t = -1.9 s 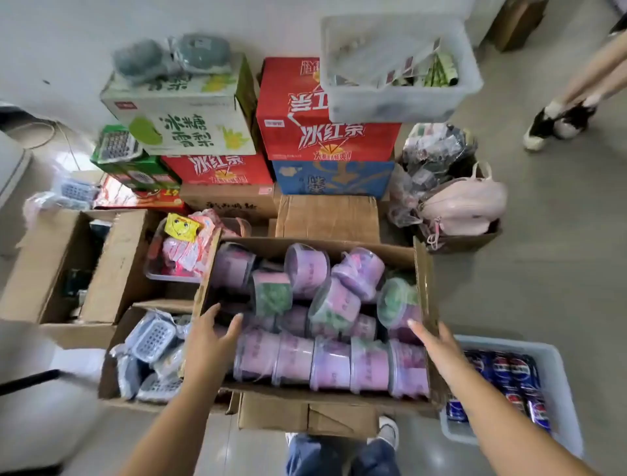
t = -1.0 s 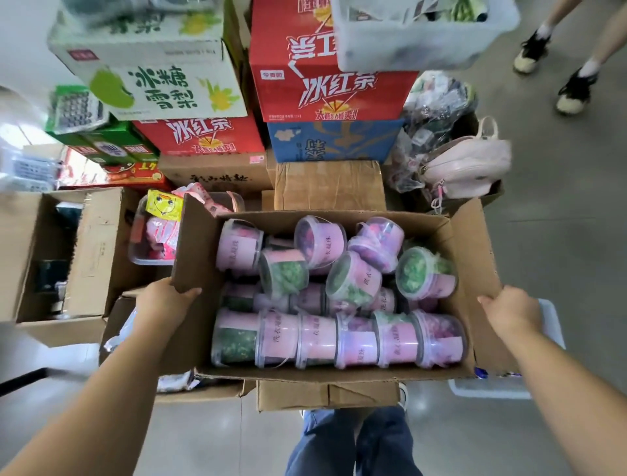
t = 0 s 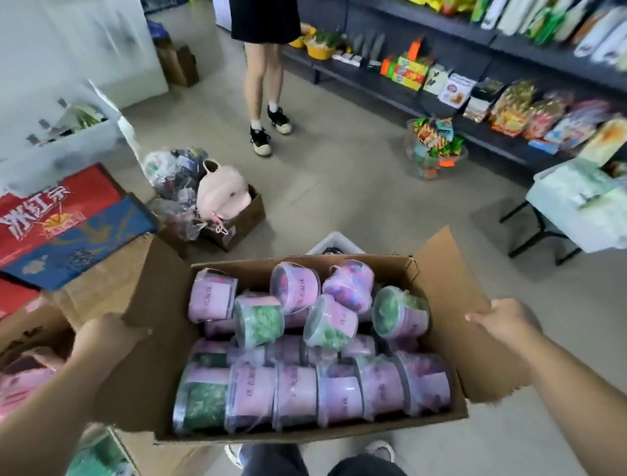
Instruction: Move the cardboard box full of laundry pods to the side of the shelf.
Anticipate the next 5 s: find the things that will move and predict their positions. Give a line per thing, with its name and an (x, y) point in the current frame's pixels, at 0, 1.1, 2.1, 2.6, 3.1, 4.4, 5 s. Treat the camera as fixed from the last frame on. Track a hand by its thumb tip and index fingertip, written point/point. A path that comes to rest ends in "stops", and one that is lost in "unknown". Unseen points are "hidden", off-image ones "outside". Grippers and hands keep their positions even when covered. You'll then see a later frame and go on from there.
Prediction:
open cardboard box of laundry pod buckets: (312, 345) outside outside outside outside outside outside
bucket of green laundry pods: (400, 313) outside outside outside outside outside outside
bucket of pink and blue laundry pods: (349, 285) outside outside outside outside outside outside
bucket of green laundry pods: (330, 323) outside outside outside outside outside outside
bucket of pink and blue laundry pods: (424, 383) outside outside outside outside outside outside
bucket of pink and blue laundry pods: (339, 394) outside outside outside outside outside outside
bucket of green laundry pods: (380, 387) outside outside outside outside outside outside
left hand: (158, 332)/(136, 337) outside outside outside outside outside outside
right hand: (463, 310)/(479, 312) outside outside outside outside outside outside

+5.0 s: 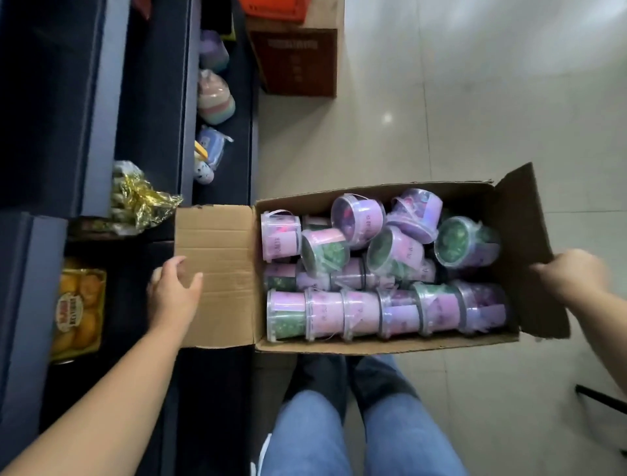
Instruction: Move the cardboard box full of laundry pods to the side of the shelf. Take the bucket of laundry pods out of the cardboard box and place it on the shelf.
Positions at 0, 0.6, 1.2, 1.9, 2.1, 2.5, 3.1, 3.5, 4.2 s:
open cardboard box of laundry pod buckets: (380, 267) (372, 269) (327, 272) (331, 264) stops
bucket of green laundry pods: (466, 243) (468, 245) (426, 250) (412, 248) (423, 252) (459, 254) (498, 261) (491, 255) (484, 277)
bucket of pink and blue laundry pods: (415, 214) (420, 215) (378, 220) (376, 219) (374, 221) (369, 222) (399, 262) (396, 260) (391, 281)
bucket of green laundry pods: (395, 254) (401, 255) (346, 254) stops
bucket of pink and blue laundry pods: (481, 307) (483, 307) (435, 314) stops
bucket of pink and blue laundry pods: (399, 312) (404, 313) (361, 320) stops
bucket of green laundry pods: (437, 308) (441, 309) (393, 315) stops
left hand: (199, 272)/(181, 258) (260, 285)/(250, 296) (210, 278)/(206, 281) (391, 225)/(373, 225) (388, 221)/(365, 225) (381, 227)/(365, 232) (413, 250)/(404, 230) (413, 256)/(384, 248) (425, 290)/(376, 269)
right hand: (532, 266)/(546, 280) (535, 266)/(549, 279) (529, 279)/(561, 268) (401, 266)/(417, 217) (412, 266)/(447, 222) (455, 247)/(488, 234) (520, 238)/(509, 243) (517, 232)/(508, 232) (494, 276)/(490, 255)

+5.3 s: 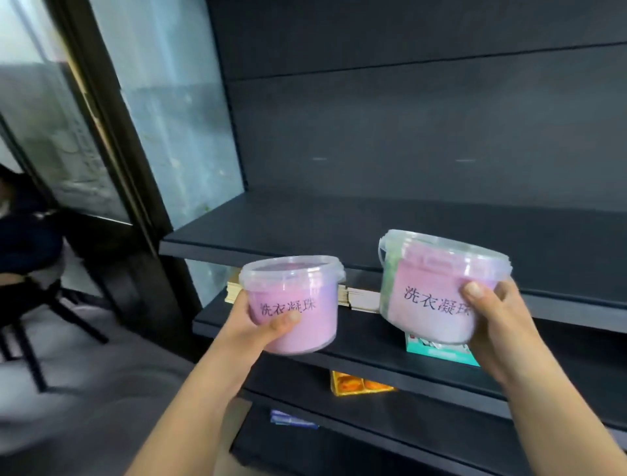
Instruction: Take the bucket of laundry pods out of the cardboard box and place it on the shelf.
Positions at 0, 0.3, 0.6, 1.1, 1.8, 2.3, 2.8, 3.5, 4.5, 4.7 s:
bucket of green laundry pods: (441, 287) (407, 265) (340, 208) (288, 163) (254, 161) (255, 162) (249, 158) stops
bucket of pink and blue laundry pods: (293, 303) (266, 267) (249, 211) (249, 186) (250, 191) (253, 192) (252, 185) stops
left hand: (303, 333)/(288, 278) (275, 285)/(261, 250) (253, 220)/(238, 198) (252, 192)/(240, 178) (252, 195)/(241, 175) (252, 194)/(241, 175) (248, 182)/(247, 170) outside outside outside
right hand: (444, 292)/(456, 265) (396, 269)/(404, 237) (320, 195)/(340, 180) (262, 147)/(285, 138) (237, 154)/(258, 138) (240, 156)/(257, 141) (289, 171)/(289, 163) unknown

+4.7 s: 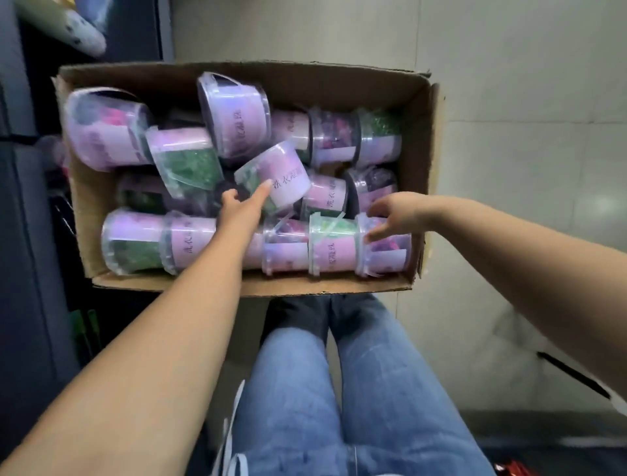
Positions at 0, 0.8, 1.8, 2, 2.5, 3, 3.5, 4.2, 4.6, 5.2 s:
bucket of green laundry pods: (273, 179) (263, 187) hidden hidden hidden hidden hidden hidden hidden hidden
bucket of pink and blue laundry pods: (384, 245) (394, 236) hidden hidden hidden hidden hidden hidden hidden hidden
left hand: (270, 180)/(238, 190) (275, 172)/(230, 175) unknown
right hand: (358, 237)/(364, 212) (376, 258)/(385, 188) unknown

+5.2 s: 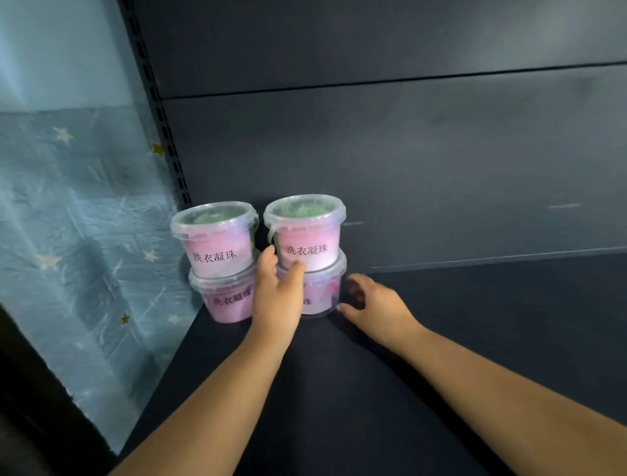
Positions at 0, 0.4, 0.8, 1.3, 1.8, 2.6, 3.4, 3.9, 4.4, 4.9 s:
left hand: (297, 255)/(277, 238) outside unknown
right hand: (335, 303)/(342, 277) outside unknown

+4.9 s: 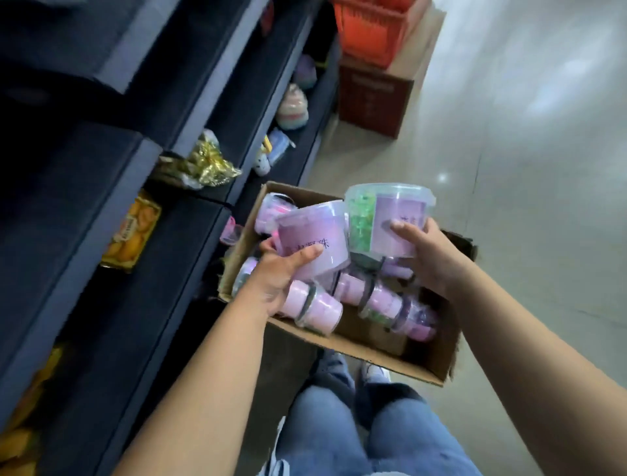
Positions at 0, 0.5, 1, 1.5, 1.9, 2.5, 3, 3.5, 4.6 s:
bucket of green laundry pods: (388, 220) outside hidden hidden hidden hidden hidden hidden hidden

